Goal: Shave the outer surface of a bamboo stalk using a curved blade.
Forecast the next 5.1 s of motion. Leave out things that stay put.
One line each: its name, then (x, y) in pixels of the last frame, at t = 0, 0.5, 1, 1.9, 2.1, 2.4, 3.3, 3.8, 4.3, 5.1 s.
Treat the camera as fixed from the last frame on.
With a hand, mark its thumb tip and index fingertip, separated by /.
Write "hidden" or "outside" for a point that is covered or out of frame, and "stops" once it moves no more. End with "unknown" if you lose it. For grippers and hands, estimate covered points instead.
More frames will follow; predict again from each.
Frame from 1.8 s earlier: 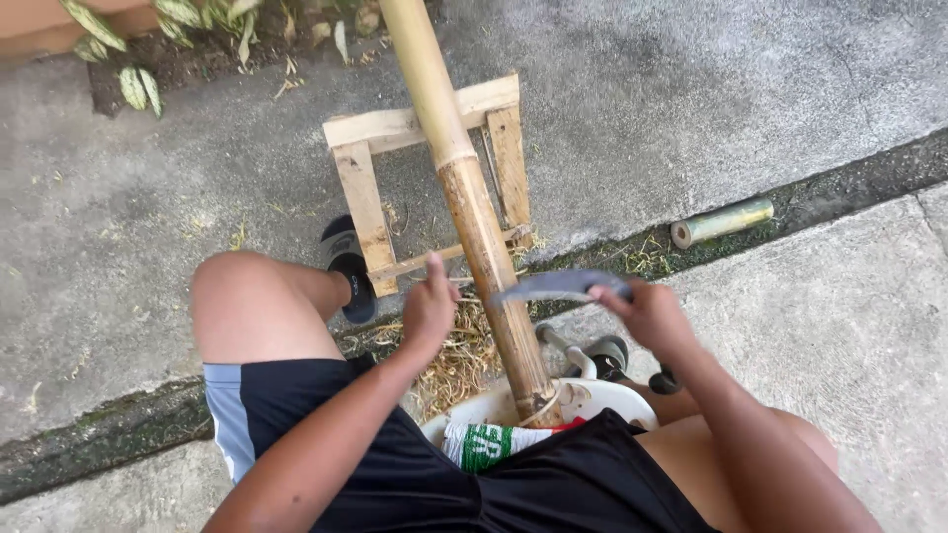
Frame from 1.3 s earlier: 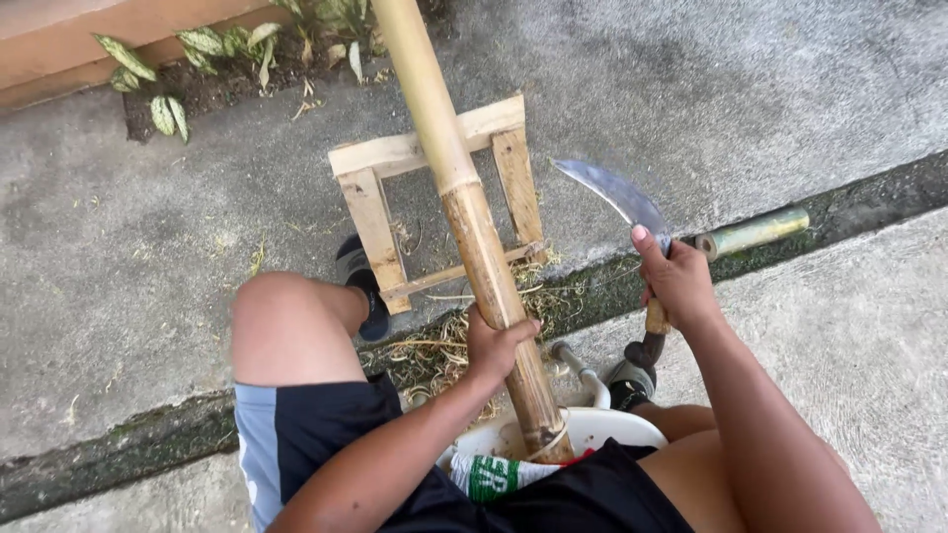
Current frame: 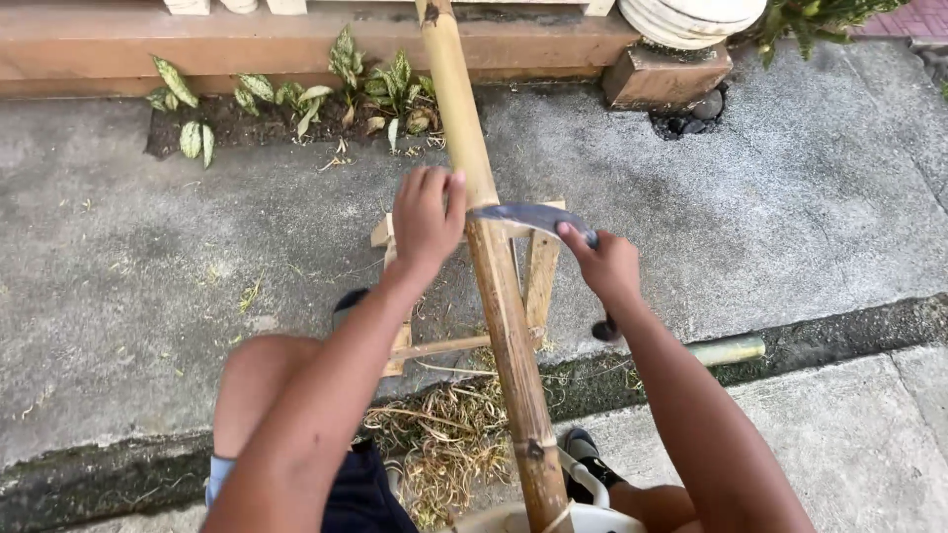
curved sickle knife: (551, 221) (534, 193) (531, 194) (520, 187) (521, 189) (523, 189) (521, 191) (520, 193) (518, 193) (526, 237)
left hand: (462, 176)/(452, 187) (487, 153)/(470, 192) (484, 161)/(467, 188) (477, 149)/(466, 190) (476, 151)/(466, 191) (475, 151)/(466, 192) (473, 158)/(464, 198) (472, 160)/(465, 201) (475, 146)/(462, 186) (477, 204)/(466, 238)
right hand: (562, 232)/(582, 266) (533, 203)/(560, 226) (531, 201)/(557, 225) (518, 198)/(549, 221) (519, 197)/(547, 220) (519, 198)/(547, 219) (517, 200)/(541, 218) (517, 201)/(541, 220) (516, 202)/(542, 230) (522, 248)/(555, 266)

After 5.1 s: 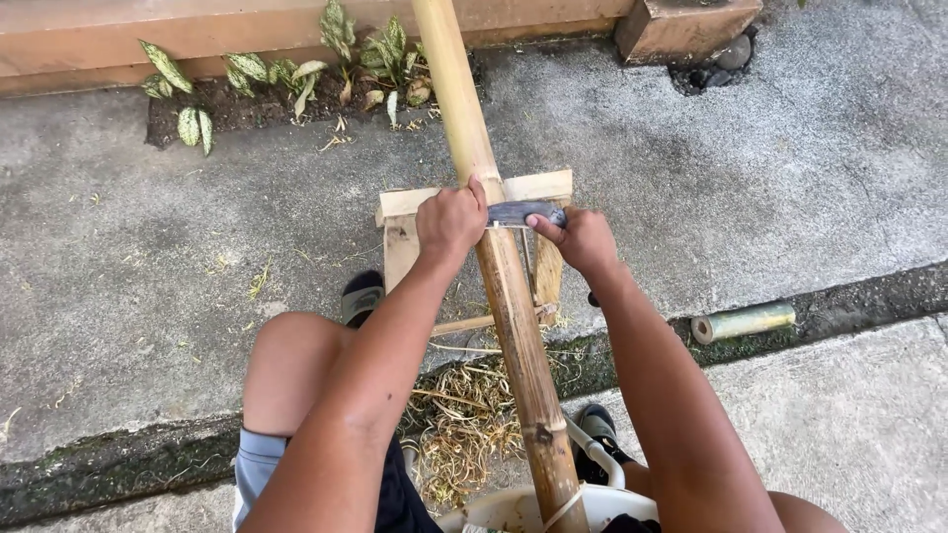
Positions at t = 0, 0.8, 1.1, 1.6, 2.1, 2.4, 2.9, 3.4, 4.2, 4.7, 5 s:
curved sickle knife: (530, 212) (536, 280) (539, 298) (564, 362) (576, 401) (575, 410) (539, 284) (506, 178) (526, 239) (532, 277) (538, 299)
left hand: (477, 179)/(468, 216) (480, 251)/(473, 295) (485, 269)/(478, 313) (505, 330)/(500, 372) (518, 370)/(512, 406) (523, 386)/(517, 426) (491, 248)/(479, 285) (458, 143)/(451, 188) (474, 211)/(465, 251) (482, 251)/(472, 296) (488, 272)/(478, 315)
right hand: (527, 224)/(563, 240) (533, 295)/(573, 307) (538, 314)/(580, 323) (567, 381)/(597, 386) (577, 412)/(606, 415) (578, 426)/(607, 422) (538, 297)/(571, 311) (503, 193)/(548, 207) (521, 255)/(563, 260) (531, 295)/(572, 301) (537, 314)/(580, 321)

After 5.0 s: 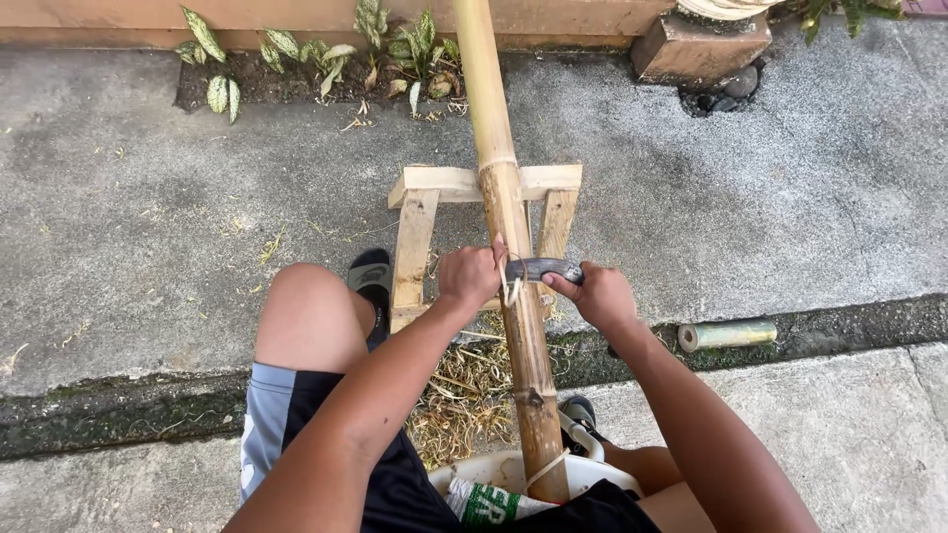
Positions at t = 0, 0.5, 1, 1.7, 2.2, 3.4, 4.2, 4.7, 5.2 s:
curved sickle knife: (547, 268) (553, 307) (560, 367) (545, 259) (555, 318) (686, 264) (638, 256) (553, 163) (533, 158)
left hand: (503, 238)/(489, 279) (509, 280)/(496, 319) (513, 339)/(504, 376) (500, 228)/(489, 271) (503, 289)/(499, 326) (506, 324)/(489, 308) (538, 286)/(504, 255) (502, 205)/(475, 234) (504, 109)/(479, 134)
right hand: (545, 282)/(584, 294) (553, 323)/(589, 332) (561, 382)/(597, 390) (542, 275)/(584, 288) (554, 331)/(595, 335) (688, 281)/(695, 318) (638, 271)/(663, 312) (558, 174)/(579, 213) (531, 169)/(563, 199)

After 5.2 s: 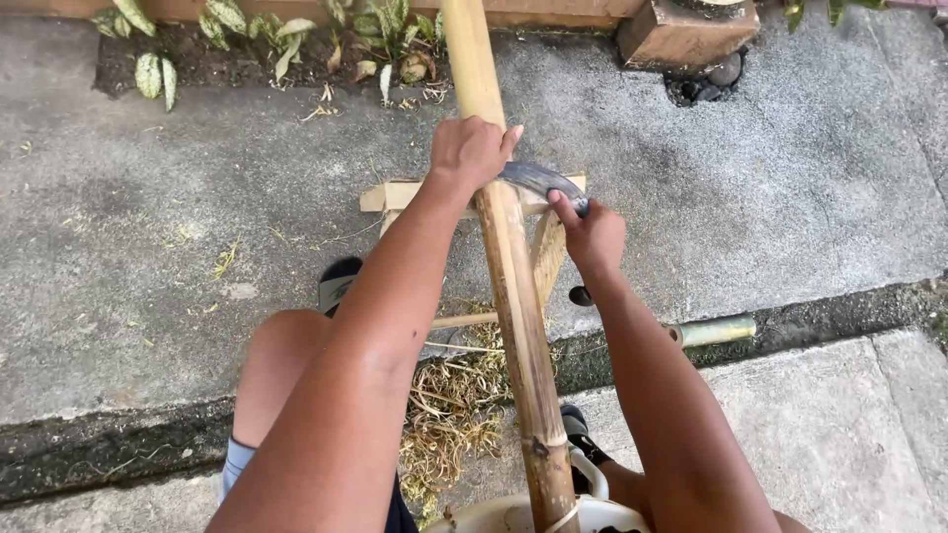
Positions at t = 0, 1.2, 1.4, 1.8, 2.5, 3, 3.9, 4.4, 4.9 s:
curved sickle knife: (550, 182) (545, 170) (544, 170) (543, 177) (544, 194) (539, 210) (555, 265) (567, 308) (577, 339)
left hand: (519, 128)/(488, 153) (492, 131)/(478, 164) (492, 131)/(478, 164) (491, 140)/(476, 172) (492, 153)/(477, 194) (486, 174)/(469, 206) (502, 233)/(485, 264) (510, 276)/(496, 313) (524, 313)/(505, 343)
right hand: (549, 194)/(580, 225) (543, 185)/(570, 209) (541, 185)/(568, 208) (541, 190)/(574, 215) (542, 207)/(572, 229) (538, 221)/(571, 243) (556, 278)/(586, 296) (571, 323)/(599, 339) (579, 354)/(612, 364)

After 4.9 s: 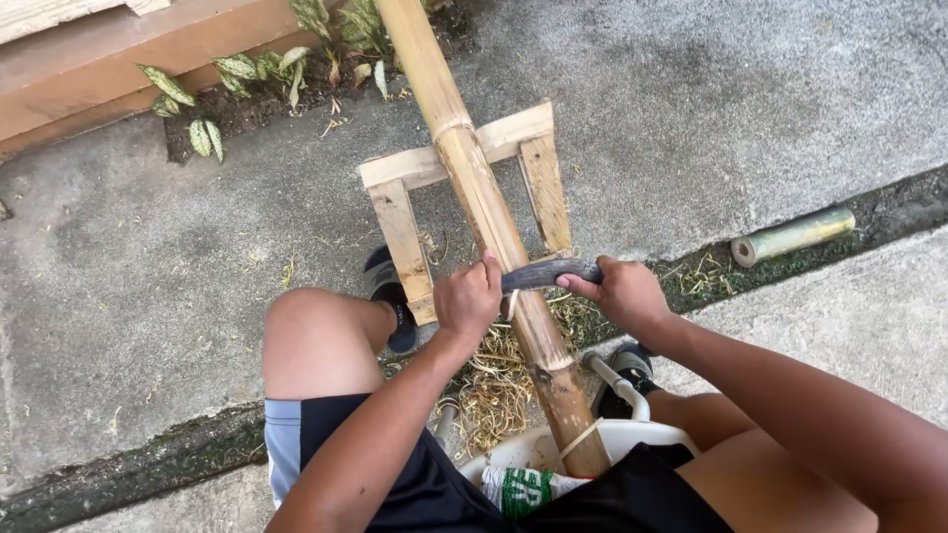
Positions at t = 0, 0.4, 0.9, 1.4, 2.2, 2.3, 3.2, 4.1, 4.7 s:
curved sickle knife: (555, 271) (576, 325) (586, 355) (584, 353) (578, 343) (584, 354) (605, 273) (602, 199) (515, 128)
left hand: (492, 254)/(487, 287) (515, 307)/(512, 340) (524, 341)/(521, 364) (527, 338)/(520, 362) (522, 321)/(513, 353) (525, 339)/(517, 377) (466, 287)/(480, 306) (481, 244)/(478, 240) (458, 99)/(452, 125)
right hand: (560, 284)/(606, 290) (582, 339)/(623, 344) (590, 371)/(631, 375) (589, 370)/(630, 371) (582, 355)/(620, 362) (589, 370)/(621, 368) (608, 290)/(646, 274) (605, 225)/(629, 247) (516, 145)/(561, 165)

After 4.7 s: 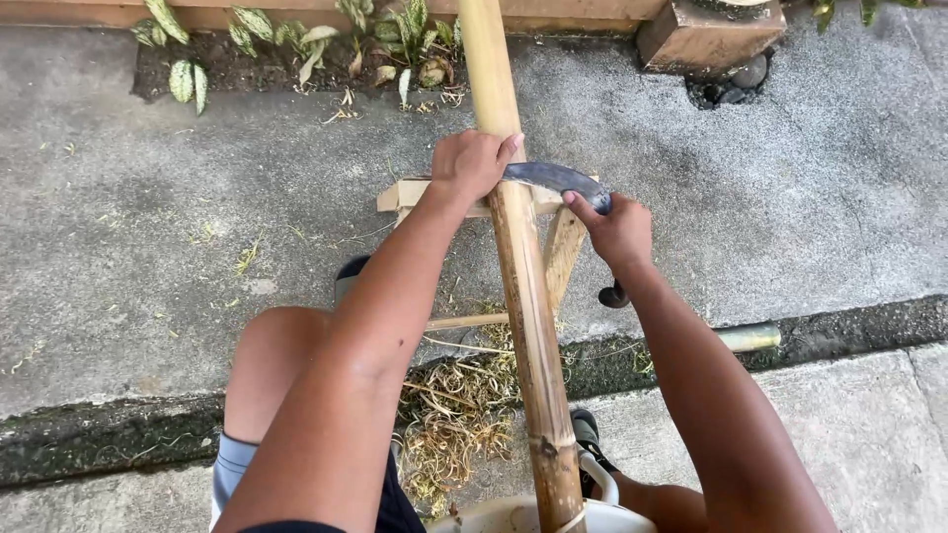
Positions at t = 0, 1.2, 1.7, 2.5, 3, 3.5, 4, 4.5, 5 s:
curved sickle knife: (566, 181) (563, 176) (565, 206) (570, 251) (574, 285) (581, 323) (582, 350) (580, 390) (569, 321)
left hand: (519, 136)/(499, 157) (504, 141)/(490, 178) (505, 178)/(491, 209) (507, 222)/(492, 257) (511, 259)/(499, 290) (516, 299)/(501, 328) (517, 324)/(502, 354) (518, 365)/(501, 394) (520, 269)/(492, 310)
right hand: (564, 198)/(598, 227) (561, 198)/(592, 218) (564, 228)/(597, 244) (568, 270)/(605, 286) (573, 306)/(608, 323) (580, 344)/(617, 356) (584, 371)/(622, 381) (581, 407)/(619, 416) (568, 340)/(605, 357)

